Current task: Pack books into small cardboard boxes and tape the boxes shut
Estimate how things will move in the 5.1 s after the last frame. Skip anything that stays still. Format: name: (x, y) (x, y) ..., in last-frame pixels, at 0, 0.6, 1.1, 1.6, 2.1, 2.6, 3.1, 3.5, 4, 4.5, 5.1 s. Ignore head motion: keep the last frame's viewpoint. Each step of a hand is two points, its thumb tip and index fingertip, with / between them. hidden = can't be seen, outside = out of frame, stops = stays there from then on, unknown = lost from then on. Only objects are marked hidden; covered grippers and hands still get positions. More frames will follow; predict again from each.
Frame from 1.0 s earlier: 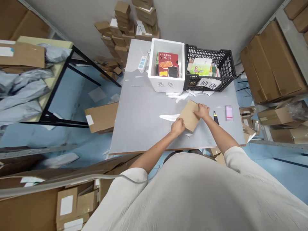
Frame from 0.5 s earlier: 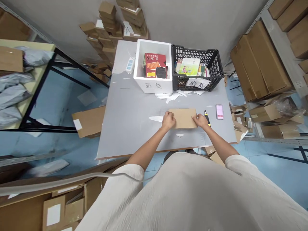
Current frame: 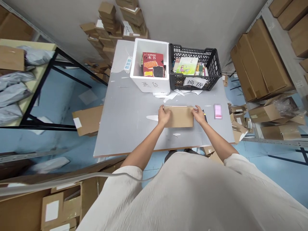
small taped cardboard box: (179, 117) (180, 117) (180, 116) (179, 112) (179, 120) (179, 120) (182, 111) (182, 115) (180, 115) (165, 113) (155, 115)
left hand: (169, 110)/(164, 105) (170, 120)/(166, 114) (171, 116)/(167, 113) (169, 113)/(164, 104) (168, 118)/(165, 114) (169, 119)/(165, 112) (170, 110)/(166, 107) (171, 120)/(168, 112) (171, 122)/(176, 116) (168, 117)/(168, 111) (144, 121)/(146, 113)
right hand: (192, 109)/(194, 106) (191, 118)/(193, 113) (189, 115)/(192, 113) (191, 109)/(191, 109) (191, 117)/(192, 117) (189, 116)/(192, 110) (194, 109)/(197, 107) (192, 118)/(194, 115) (192, 117)/(192, 113) (172, 115)/(175, 109) (162, 118)/(165, 109)

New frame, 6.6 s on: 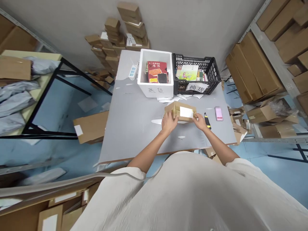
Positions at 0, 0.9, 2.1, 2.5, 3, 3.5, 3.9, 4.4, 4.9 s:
small taped cardboard box: (181, 112) (178, 117) (176, 117) (178, 116) stops
black and yellow utility knife: (207, 121) (207, 121) (205, 117) (191, 110) (178, 117) (178, 116) (178, 116) (180, 115) (193, 115)
left hand: (177, 116)/(172, 111) (168, 123)/(164, 117) (176, 128)/(176, 121) (173, 127)/(175, 121) (171, 130)/(174, 121) stops
right hand: (192, 118)/(192, 114) (198, 122)/(196, 119) (205, 120)/(205, 117) (192, 112)/(190, 112) (177, 118)/(176, 117) (177, 117)/(176, 116) (178, 117)/(177, 117) (180, 117)/(180, 117) (193, 115)/(193, 116)

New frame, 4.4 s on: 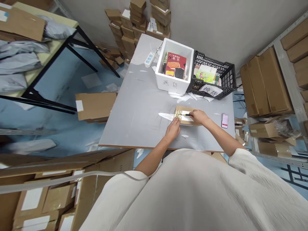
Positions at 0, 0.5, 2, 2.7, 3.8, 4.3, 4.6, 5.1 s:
black and yellow utility knife: (190, 115) (203, 117) (212, 119) (208, 119) (213, 123) (208, 123) stops
left hand: (177, 127)/(182, 119) (177, 127)/(181, 119) (190, 125)/(192, 116) (189, 125)/(191, 118) (192, 119)/(191, 111) (190, 117)/(193, 110) (193, 116)/(193, 109) (192, 116)/(193, 110)
right hand: (190, 116)/(189, 116) (203, 118)/(202, 119) (213, 121)/(210, 121) (209, 120)/(206, 120) (210, 122)/(209, 124) (207, 125)/(205, 122) stops

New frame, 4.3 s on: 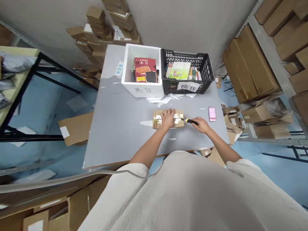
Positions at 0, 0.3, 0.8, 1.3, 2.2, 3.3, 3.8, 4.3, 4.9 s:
black and yellow utility knife: (191, 121) (191, 121) (191, 121) (197, 116) (176, 112) (181, 108) (185, 119) (192, 115) (188, 116)
left hand: (173, 119)/(175, 111) (174, 117)/(175, 110) (174, 118)/(174, 111) (174, 117)/(174, 111) (165, 126)/(166, 125) (180, 127)/(179, 114) (177, 127)/(180, 117) stops
right hand: (192, 124)/(189, 120) (192, 124)/(189, 120) (192, 123)/(190, 119) (196, 119)/(196, 115) (177, 116)/(176, 112) (181, 112)/(181, 110) (184, 121)/(185, 120) (192, 117)/(192, 116) (191, 115)/(188, 115)

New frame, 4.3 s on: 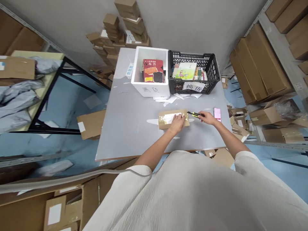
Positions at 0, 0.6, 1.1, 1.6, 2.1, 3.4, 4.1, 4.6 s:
small taped cardboard box: (174, 119) (173, 119) (174, 119) (174, 118) (174, 119) (174, 119) (178, 118) (174, 112)
black and yellow utility knife: (196, 115) (193, 116) (201, 119) (195, 120) (195, 120) (188, 117) (193, 112) (191, 115)
left hand: (182, 126)/(185, 118) (181, 126)/(185, 118) (181, 119)/(183, 111) (180, 119)/(182, 107) (180, 118)/(182, 108) (170, 129)/(165, 117) (169, 119)/(163, 110) unknown
right hand: (196, 116)/(197, 116) (195, 115)/(193, 115) (201, 120)/(200, 120) (197, 123)/(194, 118) (196, 123)/(193, 118) (186, 120)/(187, 116) (191, 116)/(193, 113) (188, 117)/(190, 116)

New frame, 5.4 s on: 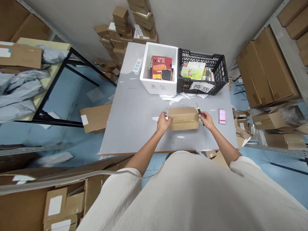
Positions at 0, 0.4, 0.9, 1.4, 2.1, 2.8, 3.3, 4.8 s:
small taped cardboard box: (183, 119) (183, 109) (183, 109) (182, 110) (183, 109) (184, 109) (183, 108) (181, 110)
black and yellow utility knife: (200, 112) (198, 109) (187, 109) (181, 107) (184, 107) (206, 107) (207, 110) (202, 110)
left hand: (171, 117)/(168, 113) (174, 121)/(175, 113) (177, 121)/(177, 111) (177, 121)/(178, 111) (176, 120)/(177, 112) (175, 119)/(175, 111) (187, 117)/(188, 111) (189, 118)/(191, 110)
right hand: (198, 114)/(199, 113) (195, 111)/(196, 110) (185, 110)/(184, 110) (179, 109)/(179, 108) (184, 108)/(183, 108) (205, 109)/(204, 110) (211, 110)/(210, 113) (204, 112)/(202, 113)

